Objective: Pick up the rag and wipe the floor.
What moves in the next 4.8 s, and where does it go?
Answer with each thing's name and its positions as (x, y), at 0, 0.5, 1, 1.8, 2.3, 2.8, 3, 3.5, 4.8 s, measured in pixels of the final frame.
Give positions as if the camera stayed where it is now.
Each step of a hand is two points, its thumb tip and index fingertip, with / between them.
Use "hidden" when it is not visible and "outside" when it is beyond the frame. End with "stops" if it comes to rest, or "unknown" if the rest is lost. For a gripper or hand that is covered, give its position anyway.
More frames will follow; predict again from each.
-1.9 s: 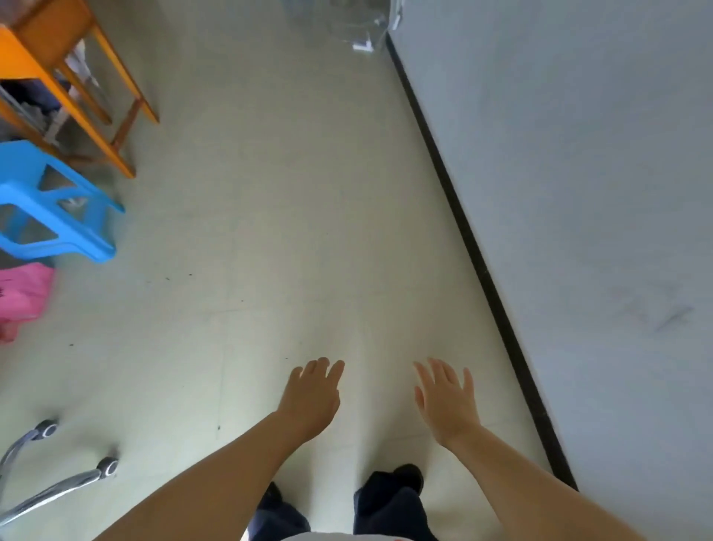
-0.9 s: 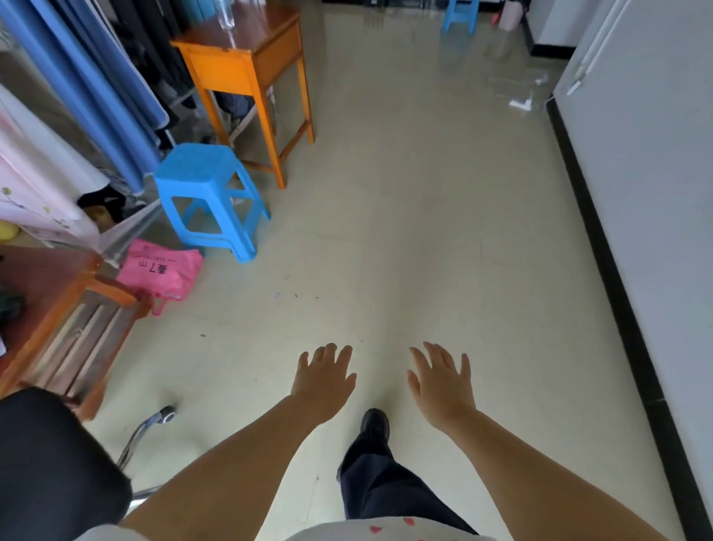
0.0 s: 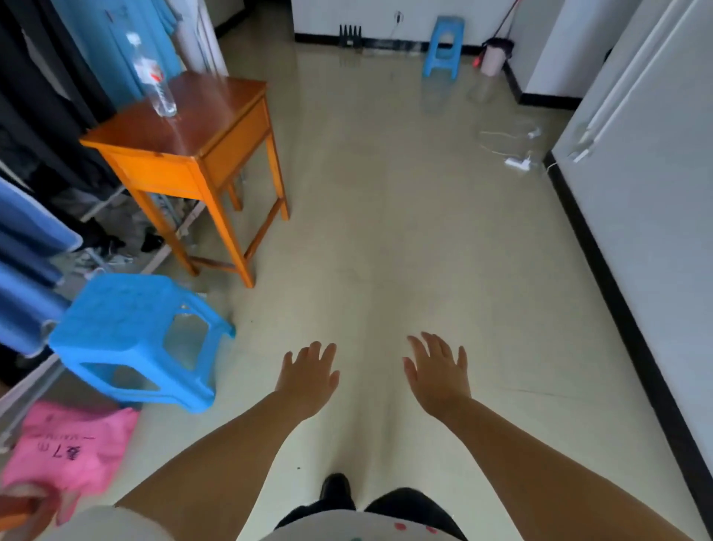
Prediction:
left hand: (337, 365)/(332, 339) (378, 213)/(375, 201) (362, 137)/(359, 130) (393, 59)/(391, 56) (393, 33)/(392, 32) (416, 20)/(416, 20) (424, 12)/(423, 12) outside outside
right hand: (408, 354)/(410, 331) (429, 217)/(431, 209) (399, 137)/(401, 135) (422, 64)/(425, 65) (415, 37)/(417, 39) (436, 23)/(438, 25) (447, 15)/(449, 17) (450, 0)/(451, 2) outside

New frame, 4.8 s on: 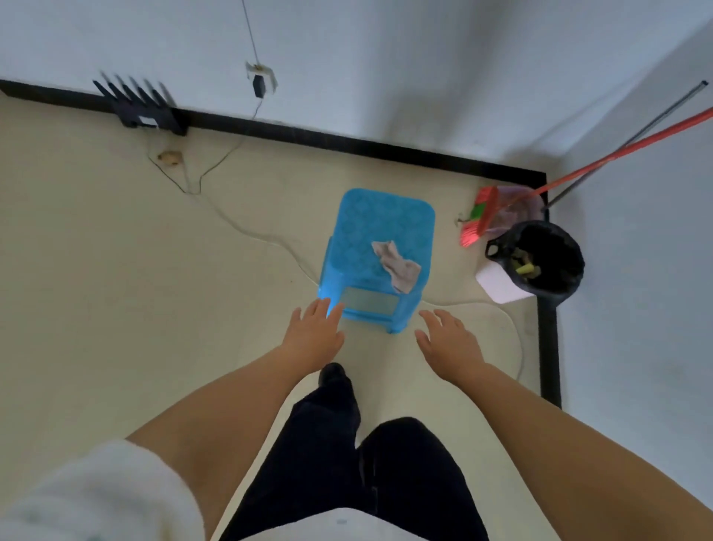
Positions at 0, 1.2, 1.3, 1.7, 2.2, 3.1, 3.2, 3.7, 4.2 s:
light purple-grey rag: (397, 267) (376, 285) (360, 303) (263, 491) outside hidden hidden hidden hidden
left hand: (341, 325)/(339, 295) (326, 323)/(323, 322) (304, 362)/(301, 361) outside outside unknown
right hand: (420, 328)/(423, 309) (357, 267)/(370, 271) (340, 286)/(353, 288) (233, 486)/(245, 479) outside unknown

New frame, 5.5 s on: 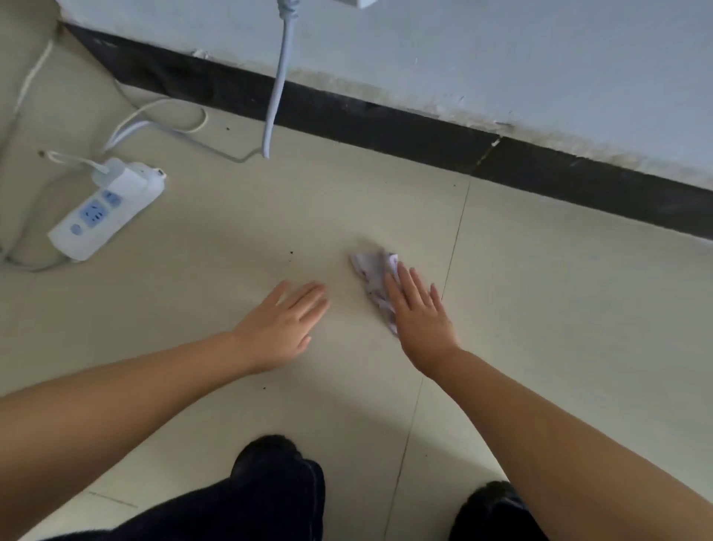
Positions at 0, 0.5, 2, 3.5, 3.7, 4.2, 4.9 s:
light purple-grey rag: (378, 282) (460, 197) (496, 290) (358, 372) (558, 342) (488, 256) (418, 205)
left hand: (303, 338)/(313, 307) (294, 344)/(303, 321) (412, 251)/(427, 218) (431, 276)/(421, 221) (419, 260)/(422, 221) (411, 290)/(415, 218) (371, 329)/(389, 281)
right hand: (397, 321)/(391, 269) (474, 233)/(475, 186) (474, 310)/(490, 277) (362, 407)/(347, 362) (535, 359)/(552, 332) (478, 270)/(482, 241) (425, 230)/(413, 186)

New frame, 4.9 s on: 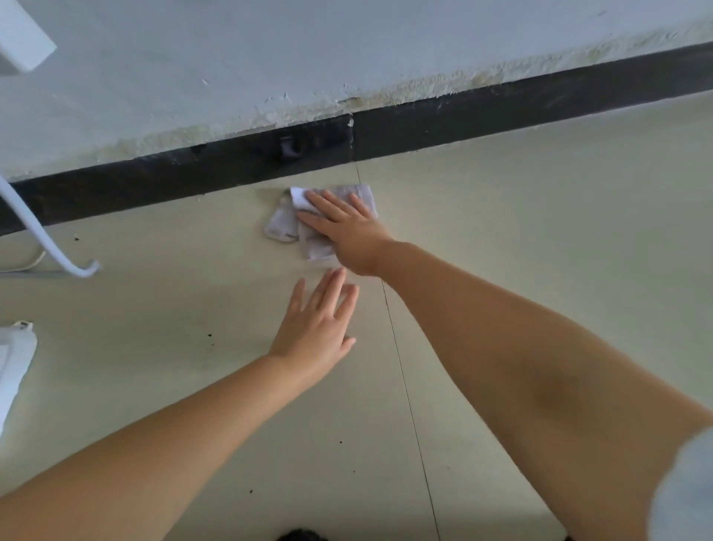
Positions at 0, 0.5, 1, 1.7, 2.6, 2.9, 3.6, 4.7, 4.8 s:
light purple-grey rag: (317, 218) (493, 207) (483, 285) (552, 231) outside (463, 309) (473, 365) outside outside
left hand: (335, 366)/(331, 307) (377, 331)/(375, 258) (361, 323)/(370, 261) (441, 367)/(428, 324) (500, 371)/(420, 321) (474, 367)/(406, 329) (451, 327)/(414, 310) (574, 320)/(538, 289) (575, 319)/(539, 292)
right hand: (339, 238)/(303, 201) (467, 226)/(479, 195) (479, 305)/(478, 262) (536, 257)/(534, 219) (710, 171)/outside (466, 334)/(436, 304) (476, 397)/(439, 369) outside outside

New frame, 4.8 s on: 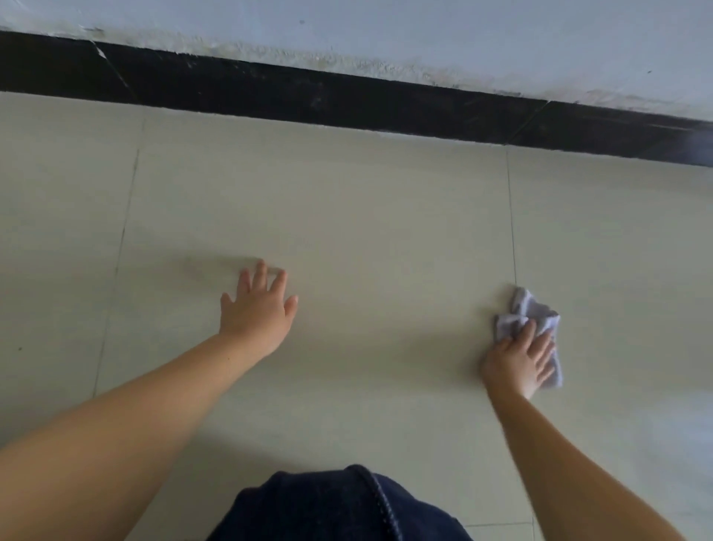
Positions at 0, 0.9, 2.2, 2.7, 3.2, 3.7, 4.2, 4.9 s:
light purple-grey rag: (531, 332) (402, 236) (472, 331) (510, 297) (492, 244) (500, 376) (513, 180) (530, 300)
left hand: (293, 292)/(281, 266) (297, 336)/(272, 291) (428, 273)/(436, 229) (433, 298)/(449, 236) (433, 298)/(450, 239) (435, 295)/(450, 234) (499, 300)/(472, 257) (484, 286)/(472, 252)
right hand: (504, 338)/(525, 324) (387, 261)/(392, 236) (473, 344)/(462, 324) (499, 324)/(511, 282) (482, 254)/(488, 223) (495, 393)/(483, 371) (507, 201)/(503, 166) (549, 320)/(520, 299)

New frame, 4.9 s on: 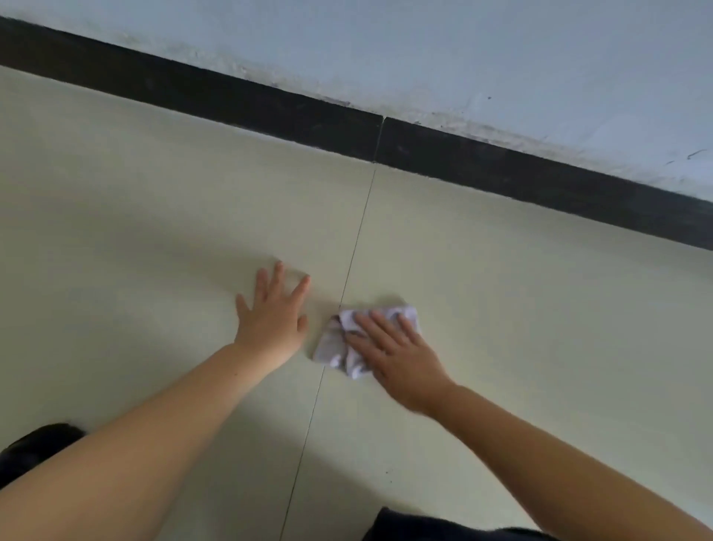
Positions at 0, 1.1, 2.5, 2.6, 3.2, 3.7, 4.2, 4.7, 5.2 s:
light purple-grey rag: (362, 338) (543, 277) (503, 408) (374, 422) (576, 418) (657, 343) (555, 248) (484, 347) (642, 450)
left hand: (305, 311)/(307, 272) (331, 323)/(343, 281) (345, 331)/(348, 296) (345, 336)/(349, 301) (425, 361)/(446, 317) (436, 379)/(424, 304) (430, 381)/(425, 304) (383, 333)/(405, 306) (394, 343)/(407, 301)
right hand: (374, 366)/(354, 334) (514, 285)/(535, 266) (482, 421)/(507, 387) (368, 448)/(363, 405) (541, 423)/(574, 401) (630, 343)/(651, 331) (541, 261)/(548, 230) (481, 386)/(472, 333) (612, 390)/(580, 394)

